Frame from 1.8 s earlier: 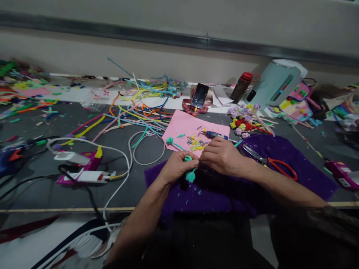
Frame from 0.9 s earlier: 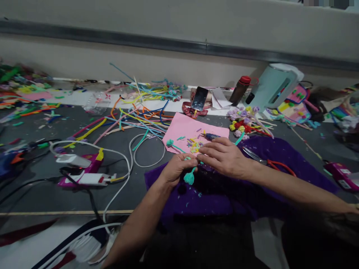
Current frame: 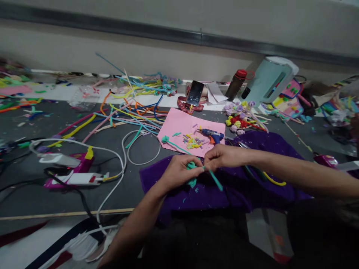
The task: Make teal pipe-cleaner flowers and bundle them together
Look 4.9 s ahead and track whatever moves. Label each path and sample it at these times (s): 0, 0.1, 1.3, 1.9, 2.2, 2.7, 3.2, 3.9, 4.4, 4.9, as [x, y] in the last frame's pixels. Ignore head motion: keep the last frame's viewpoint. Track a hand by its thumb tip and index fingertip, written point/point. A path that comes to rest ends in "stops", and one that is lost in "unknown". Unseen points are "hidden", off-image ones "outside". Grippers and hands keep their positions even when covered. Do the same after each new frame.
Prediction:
teal pipe-cleaner flower bunch: [199, 171] [196, 164] [195, 163] [193, 164] [195, 163] [190, 179] [188, 179] [187, 159] [186, 167] [186, 175]
left hand: [202, 169]/[203, 170] [200, 163]/[199, 163] [199, 162]/[198, 164] [184, 144]/[197, 155] [190, 151]/[198, 157] [200, 172]/[198, 171] [201, 173]/[199, 174] [192, 155]/[192, 155] [193, 160]/[195, 162] [197, 166]/[195, 170]
right hand: [207, 168]/[207, 167] [210, 155]/[204, 146] [200, 151]/[205, 155] [206, 157]/[200, 155] [210, 158]/[203, 157] [206, 167]/[202, 166] [207, 169]/[206, 169] [208, 153]/[204, 145] [199, 157]/[199, 151] [201, 164]/[199, 161]

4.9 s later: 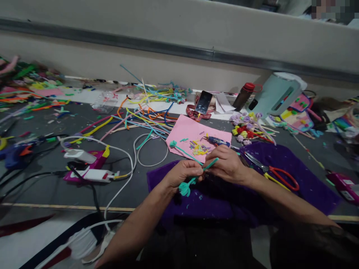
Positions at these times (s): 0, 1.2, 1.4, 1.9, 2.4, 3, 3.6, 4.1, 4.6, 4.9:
teal pipe-cleaner flower bunch: [193, 179] [197, 181] [195, 180] [192, 188] [192, 183] [189, 156] [182, 152] [175, 150] [167, 146] [168, 146]
single teal pipe-cleaner flower: [180, 149] [180, 149] [180, 149] [180, 149] [180, 149] [180, 149] hidden hidden [180, 149] [183, 139]
left hand: [204, 172]/[201, 176] [206, 175]/[205, 179] [203, 173]/[204, 177] [203, 178]/[202, 182] [202, 171]/[203, 177] [198, 165]/[198, 161] [190, 157]/[189, 156] [182, 152]/[182, 152] [175, 149]/[173, 147] [177, 150]/[174, 147]
right hand: [208, 170]/[206, 167] [205, 172]/[208, 171] [208, 171]/[202, 160] [207, 176]/[206, 174] [207, 171]/[207, 171] [199, 164]/[201, 168] [192, 165]/[192, 170] [196, 153]/[193, 154] [182, 152]/[183, 151] [185, 142]/[186, 144]

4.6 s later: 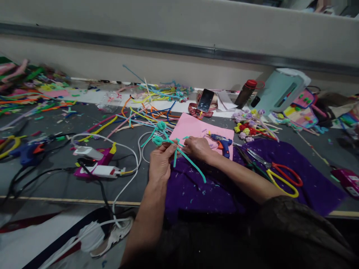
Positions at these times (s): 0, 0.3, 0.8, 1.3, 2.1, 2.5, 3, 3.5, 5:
teal pipe-cleaner flower bunch: [170, 142] [171, 142] [173, 136] [184, 132] [184, 138] [184, 136] [185, 135] [185, 133] [185, 137]
single teal pipe-cleaner flower: [183, 146] [185, 136] [185, 140] [194, 134] [197, 133] [197, 132] [197, 131] [197, 129] [200, 133]
left hand: [178, 145]/[175, 143] [180, 146]/[177, 143] [185, 143]/[181, 140] [192, 137]/[189, 136] [192, 141]/[190, 140] [193, 140]/[191, 138] [192, 139]/[190, 138] [193, 139]/[190, 139] [195, 142]/[193, 140]
right hand: [184, 148]/[186, 147] [188, 139]/[188, 141] [188, 149]/[187, 147] [194, 140]/[195, 142] [196, 140]/[198, 143] [195, 139]/[198, 143] [194, 139]/[195, 142] [193, 140]/[195, 142] [196, 139]/[196, 137]

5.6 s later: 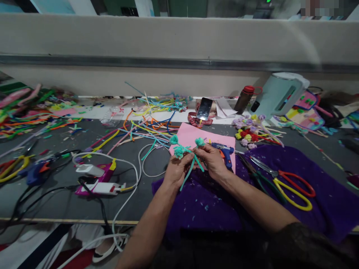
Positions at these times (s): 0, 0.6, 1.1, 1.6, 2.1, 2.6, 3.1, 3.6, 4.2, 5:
teal pipe-cleaner flower bunch: [185, 150] [183, 148] [182, 150] [182, 151] [185, 149] [182, 150] [185, 153] [210, 189] [212, 192] [204, 171]
single teal pipe-cleaner flower: [196, 149] [196, 147] [194, 149] [195, 149] [194, 148] [194, 148] [196, 147] [206, 178] [206, 188] [200, 172]
left hand: [195, 155]/[193, 152] [192, 153]/[190, 151] [191, 154]/[190, 152] [192, 155]/[191, 153] [193, 156]/[192, 152] [192, 156]/[191, 151] [194, 157]/[193, 155] [207, 163]/[211, 180] [215, 182]/[212, 185] [206, 163]/[204, 165]
right hand: [195, 151]/[197, 153] [195, 152]/[196, 156] [194, 153]/[196, 158] [195, 152]/[197, 157] [194, 152]/[198, 157] [194, 154]/[196, 156] [196, 153]/[199, 156] [219, 179]/[219, 180] [219, 180]/[220, 182] [226, 158]/[226, 158]

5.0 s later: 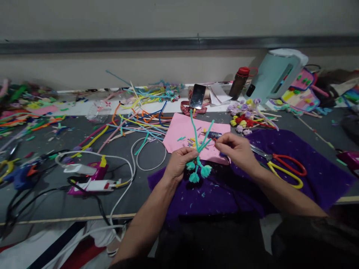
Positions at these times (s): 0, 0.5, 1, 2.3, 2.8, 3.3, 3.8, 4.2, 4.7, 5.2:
teal pipe-cleaner flower bunch: [198, 161] [199, 165] [202, 166] [203, 166] [200, 176] [204, 178] [204, 173] [202, 166] [200, 164] [203, 172]
single teal pipe-cleaner flower: [194, 162] [194, 166] [196, 166] [194, 170] [192, 175] [196, 182] [198, 181] [193, 169] [192, 168] [194, 174]
left hand: [200, 154]/[197, 155] [202, 157]/[199, 159] [202, 156]/[202, 161] [202, 159]/[200, 163] [203, 166]/[198, 168] [206, 173]/[206, 175] [205, 167]/[205, 170] [201, 158]/[198, 160] [200, 158]/[197, 161] [203, 165]/[200, 167]
right hand: [219, 147]/[219, 146] [204, 156]/[203, 153] [206, 157]/[204, 157] [205, 154]/[207, 159] [210, 163]/[204, 162] [211, 172]/[215, 177] [209, 164]/[212, 170] [224, 166]/[219, 163] [213, 156]/[210, 154] [217, 150]/[214, 149]

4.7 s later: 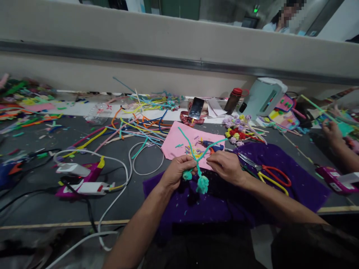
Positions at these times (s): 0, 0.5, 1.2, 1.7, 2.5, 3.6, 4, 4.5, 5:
teal pipe-cleaner flower bunch: [198, 169] [200, 177] [200, 178] [198, 172] [198, 171] [196, 162] [195, 155] stops
single teal pipe-cleaner flower: [190, 173] [192, 178] [191, 179] [190, 175] [194, 179] [188, 166] [187, 163] stops
left hand: [198, 163]/[195, 167] [201, 170]/[197, 172] [200, 173]/[199, 174] [198, 165]/[195, 169] [196, 166]/[196, 169] [191, 155]/[189, 158] [189, 153]/[187, 155] [189, 153]/[187, 154] [188, 152]/[187, 151]
right hand: [210, 162]/[207, 160] [214, 156]/[211, 156] [204, 159]/[202, 160] [213, 159]/[211, 160] [206, 168]/[202, 167] [195, 162]/[193, 163] [192, 158]/[190, 157] [193, 153]/[197, 159] [192, 157]/[195, 160]

